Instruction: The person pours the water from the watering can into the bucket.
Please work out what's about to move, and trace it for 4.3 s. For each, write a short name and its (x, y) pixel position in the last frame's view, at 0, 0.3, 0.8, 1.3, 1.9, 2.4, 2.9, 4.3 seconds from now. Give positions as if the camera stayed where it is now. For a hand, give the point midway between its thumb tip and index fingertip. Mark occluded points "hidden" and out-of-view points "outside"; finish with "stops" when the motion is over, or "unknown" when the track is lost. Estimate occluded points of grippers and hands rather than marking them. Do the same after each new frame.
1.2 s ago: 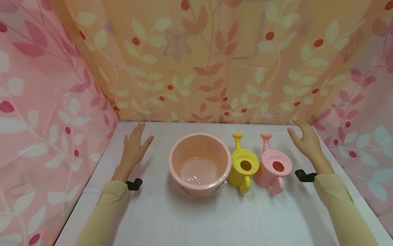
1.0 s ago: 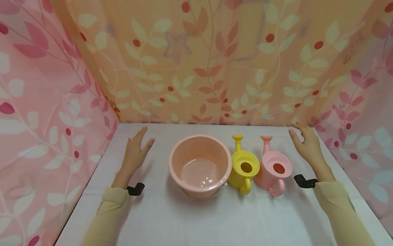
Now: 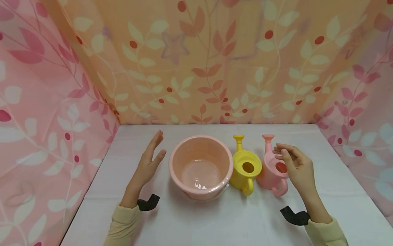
left hand: (162, 141) (171, 146) (179, 149) stops
right hand: (280, 149) (269, 161) (257, 179) (252, 185) (246, 185) (247, 185) (253, 186) (263, 186)

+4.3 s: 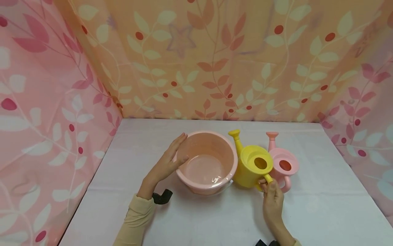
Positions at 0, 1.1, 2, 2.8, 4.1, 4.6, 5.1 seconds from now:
yellow watering can: (253, 167) (262, 161) (264, 169) (266, 171) (265, 166) stops
right hand: (267, 183) (282, 176) (289, 178) (293, 176) (291, 168) (291, 166) (291, 164)

